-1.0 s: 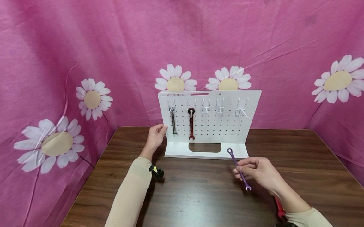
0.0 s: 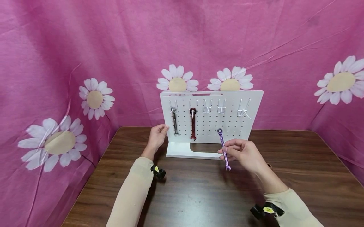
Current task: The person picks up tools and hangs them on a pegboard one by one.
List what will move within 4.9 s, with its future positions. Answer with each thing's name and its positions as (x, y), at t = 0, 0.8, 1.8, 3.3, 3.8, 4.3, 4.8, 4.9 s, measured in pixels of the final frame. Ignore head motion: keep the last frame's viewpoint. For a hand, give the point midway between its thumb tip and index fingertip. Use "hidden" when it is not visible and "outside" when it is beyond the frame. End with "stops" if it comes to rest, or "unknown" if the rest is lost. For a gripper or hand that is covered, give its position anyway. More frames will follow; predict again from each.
purple wrench: (224, 149) (213, 135) (209, 126) (207, 120) stops
right hand: (228, 150) (217, 135) (212, 124) (223, 131) (236, 138) (249, 148) (262, 158) (264, 160)

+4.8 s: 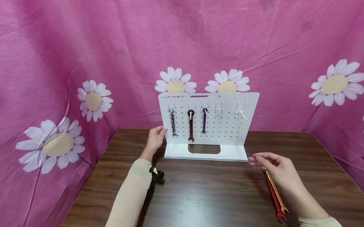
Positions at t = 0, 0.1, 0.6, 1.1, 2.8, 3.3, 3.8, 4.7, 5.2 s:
gold wrench: (275, 189) (275, 189) (275, 189) (275, 189) (277, 184) (268, 181) (260, 176) (238, 155) (229, 145)
right hand: (259, 158) (261, 160) (269, 172) (275, 183) (281, 185) (270, 181) (262, 175) (242, 155) (232, 145)

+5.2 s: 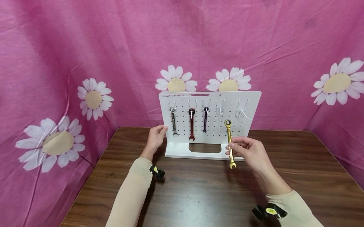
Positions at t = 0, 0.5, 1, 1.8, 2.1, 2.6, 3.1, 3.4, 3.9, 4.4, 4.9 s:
gold wrench: (230, 144) (224, 135) (222, 132) (219, 125) (220, 122) stops
right hand: (233, 145) (227, 135) (226, 132) (224, 125) (225, 125) (231, 132) (241, 142) (248, 147) (257, 155) (264, 166) (274, 177)

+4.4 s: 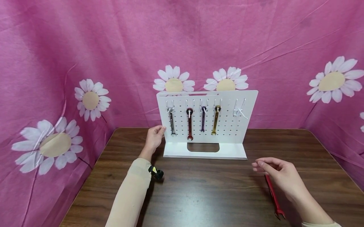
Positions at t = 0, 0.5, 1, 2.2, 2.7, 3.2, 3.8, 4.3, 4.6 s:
large red wrench: (271, 190) (271, 190) (271, 190) (273, 190) (272, 188) (270, 182) (264, 167) (257, 153) (253, 147)
right hand: (262, 164) (272, 174) (278, 185) (275, 191) (274, 187) (273, 180) (269, 166) (263, 154) (258, 148)

